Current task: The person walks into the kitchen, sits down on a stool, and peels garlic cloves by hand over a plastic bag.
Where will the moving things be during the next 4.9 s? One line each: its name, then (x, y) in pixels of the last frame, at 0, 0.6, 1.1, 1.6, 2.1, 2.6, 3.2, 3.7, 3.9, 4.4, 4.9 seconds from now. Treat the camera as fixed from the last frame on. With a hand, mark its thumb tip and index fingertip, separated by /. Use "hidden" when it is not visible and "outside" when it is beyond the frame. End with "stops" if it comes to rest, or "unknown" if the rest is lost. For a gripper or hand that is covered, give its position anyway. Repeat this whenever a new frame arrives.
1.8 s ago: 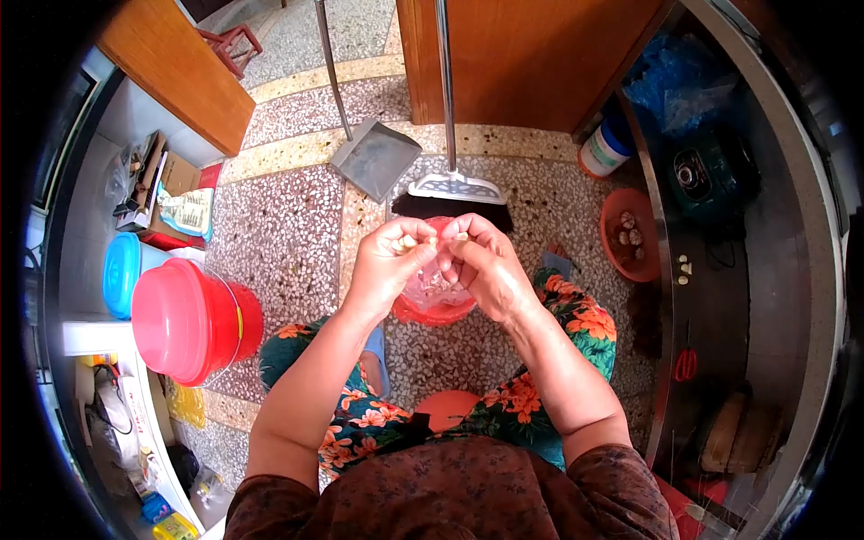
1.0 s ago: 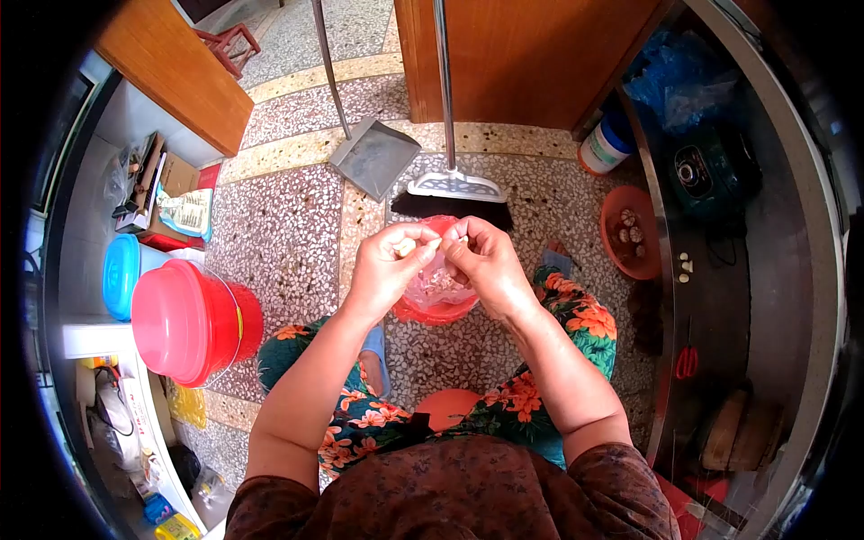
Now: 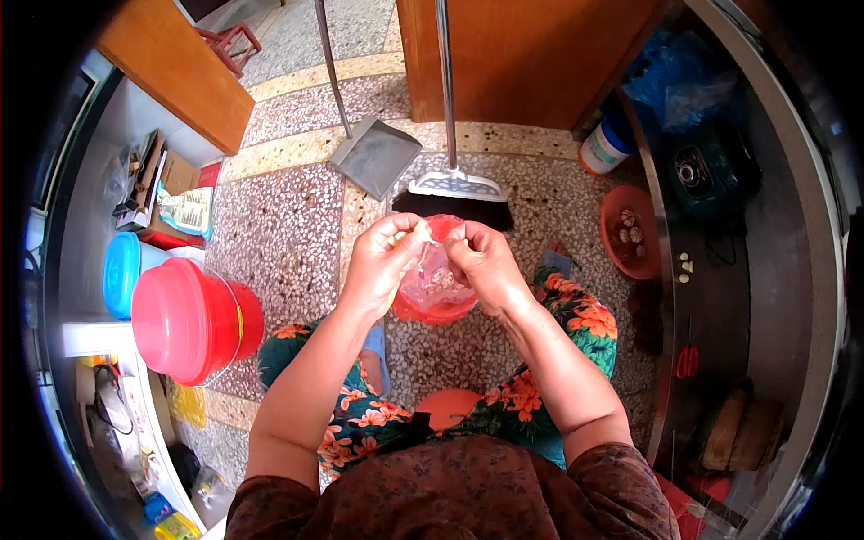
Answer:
garlic clove: (423, 232) (393, 236) (378, 240) (397, 244) (422, 244) (425, 245) (402, 231) (392, 236) (388, 239) (390, 241) (403, 246)
left hand: (423, 232)/(425, 225) (395, 236)/(398, 231) (378, 239)/(384, 233) (394, 244)/(400, 233) (418, 246)/(420, 241) (425, 251)/(425, 240) (400, 232)/(399, 222) (391, 237)/(392, 231) (386, 238)/(387, 232) (386, 240)/(388, 233) (403, 249)/(407, 238)
right hand: (447, 242)/(445, 249) (446, 263)/(450, 263) (446, 265)/(450, 263) (419, 247)/(418, 253) (427, 245)/(429, 250) (432, 245)/(434, 252) (436, 239)/(433, 247) (439, 267)/(441, 265) (438, 268)/(441, 266) (437, 262)/(441, 263) (422, 234)/(424, 241)

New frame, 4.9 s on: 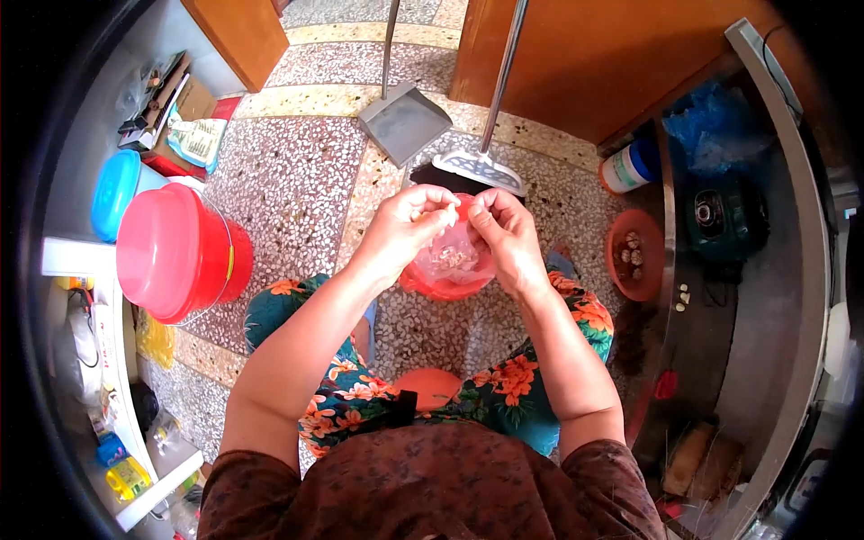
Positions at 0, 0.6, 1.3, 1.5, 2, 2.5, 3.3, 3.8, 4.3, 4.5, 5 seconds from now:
garlic clove: (451, 212) (467, 214) (471, 212) (472, 216) (462, 205) (451, 200) (437, 201) (442, 201) (442, 201) (443, 204) (457, 214)
left hand: (451, 215)/(456, 204) (464, 219)/(471, 208) (467, 219)/(472, 204) (466, 225)/(471, 211) (466, 208)/(462, 199) (454, 202)/(450, 191) (437, 202)/(437, 194) (442, 202)/(442, 194) (442, 202)/(443, 195) (445, 204)/(444, 199) (458, 214)/(461, 204)
right hand: (474, 204)/(473, 212) (475, 209)/(473, 216) (481, 213)/(482, 217) (480, 215)/(479, 220) (486, 208)/(485, 216) (461, 221)/(463, 219) (456, 240)/(458, 241) (455, 241)/(456, 241) (456, 242)/(459, 239) (459, 241)/(461, 240) (473, 209)/(469, 215)

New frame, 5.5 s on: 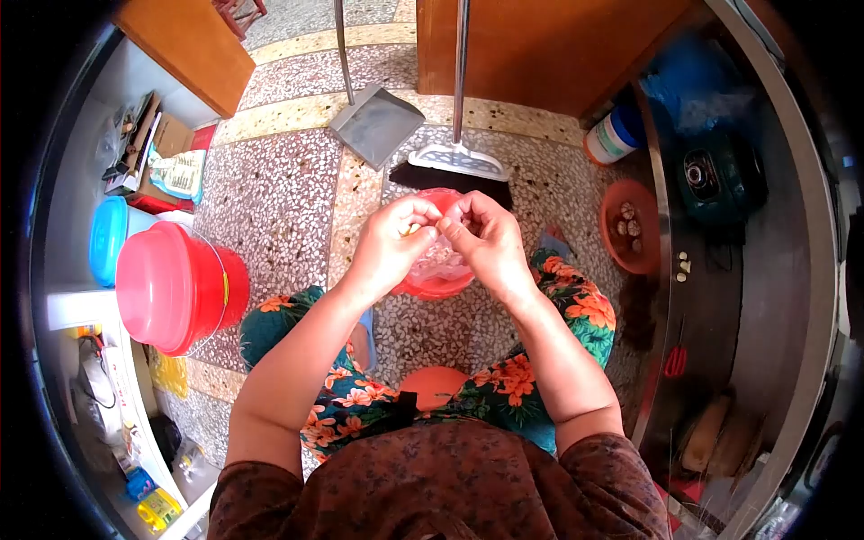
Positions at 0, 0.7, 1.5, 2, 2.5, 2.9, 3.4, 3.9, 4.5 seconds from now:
garlic clove: (437, 224) (434, 220) (409, 201) (397, 204) (397, 205) (396, 205) (404, 210) (439, 220) (438, 227)
left hand: (436, 232)/(438, 218) (432, 222)/(432, 212) (407, 202)/(406, 191) (388, 204)/(389, 197) (388, 204)/(392, 198) (394, 205)/(397, 199) (400, 211)/(404, 202) (434, 224)/(436, 216) (433, 226)/(433, 219)
right hand: (444, 224)/(449, 223) (452, 209)/(453, 226) (439, 207)/(435, 218) (433, 240)/(436, 241) (436, 237)/(436, 233) (440, 235)/(442, 234) (429, 211)/(426, 218) (448, 220)/(450, 221) (446, 223)/(447, 227)

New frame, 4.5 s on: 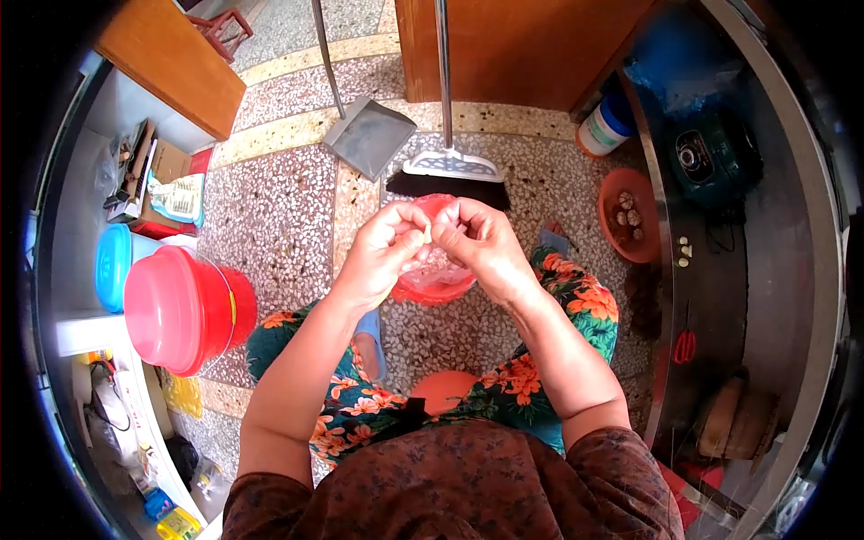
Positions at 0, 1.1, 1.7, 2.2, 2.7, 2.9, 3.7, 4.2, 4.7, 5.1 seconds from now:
garlic clove: (428, 232) (427, 224) (430, 225) (426, 223) (432, 223) (437, 230) (434, 249) (424, 261) (406, 246) (398, 239)
left hand: (423, 232)/(423, 225) (423, 231)/(425, 220) (428, 232)/(426, 225) (426, 227)/(424, 222) (430, 226)/(428, 220) (435, 235)/(433, 228) (431, 253)/(429, 248) (421, 260)/(426, 254) (406, 244)/(409, 240) (396, 238)/(399, 234)
right hand: (435, 227)/(437, 231) (434, 229)/(438, 226) (437, 234)/(441, 233) (433, 224)/(435, 226) (438, 224)/(439, 224) (441, 231)/(442, 232) (437, 252)/(442, 254) (433, 257)/(439, 258) (432, 252)/(430, 258) (446, 248)/(445, 250)

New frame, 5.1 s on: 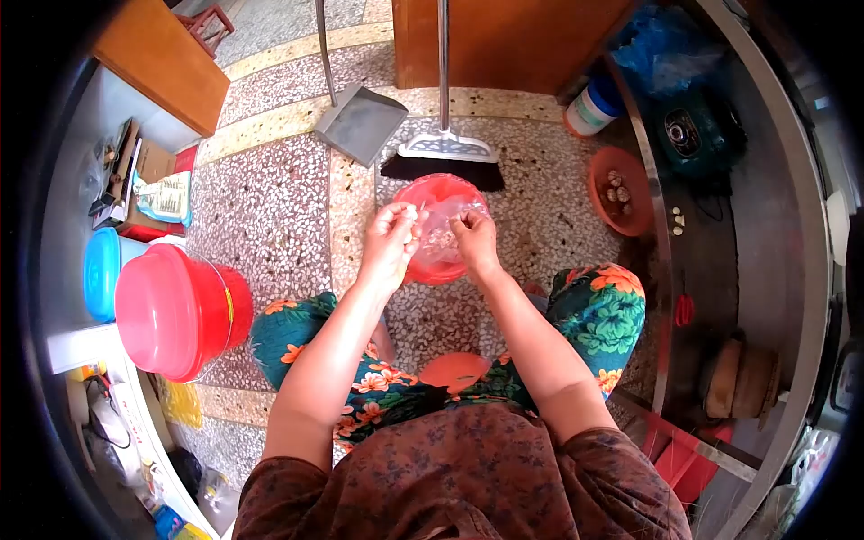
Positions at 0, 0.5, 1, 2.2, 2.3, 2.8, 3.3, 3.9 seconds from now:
garlic clove: (410, 212) (406, 211) (420, 213) (444, 215) (448, 216) (435, 213) (427, 213) (412, 203)
left hand: (409, 211)/(412, 207) (406, 210)/(409, 205) (411, 212)/(415, 208) (443, 216)/(448, 212) (447, 217)/(452, 211) (430, 211)/(434, 206) (420, 211)/(424, 208) (406, 204)/(411, 200)

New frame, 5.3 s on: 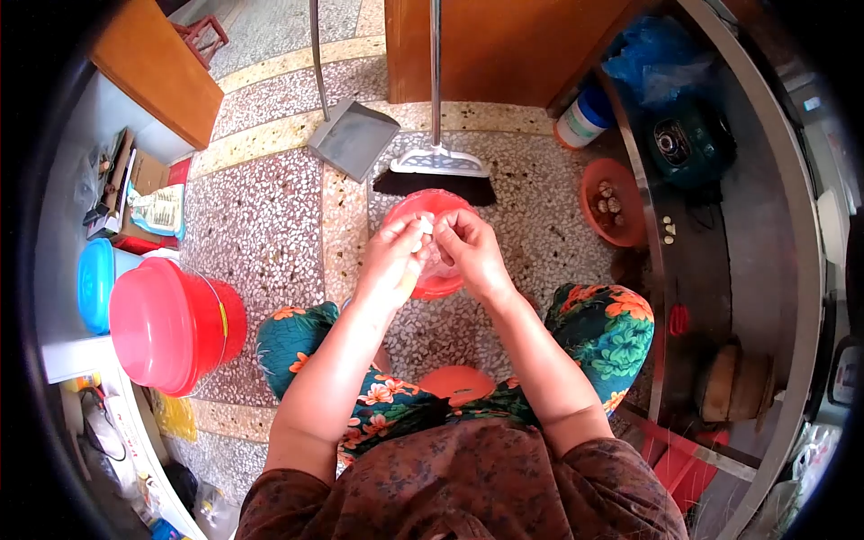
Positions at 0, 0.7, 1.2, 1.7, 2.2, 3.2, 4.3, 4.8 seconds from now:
garlic clove: (427, 221) (449, 231) (449, 231) (452, 233) (450, 234) (453, 234) (447, 232) (444, 228)
left hand: (417, 221)/(425, 217) (438, 229)/(446, 223) (444, 238)/(448, 228) (444, 237)/(450, 225) (442, 235)/(446, 224) (445, 236)/(451, 225) (439, 230)/(447, 221) (433, 226)/(443, 217)
right hand: (438, 223)/(436, 234) (465, 235)/(468, 238) (454, 246)/(461, 246) (460, 243)/(464, 248) (462, 239)/(462, 247) (462, 239)/(462, 243) stops

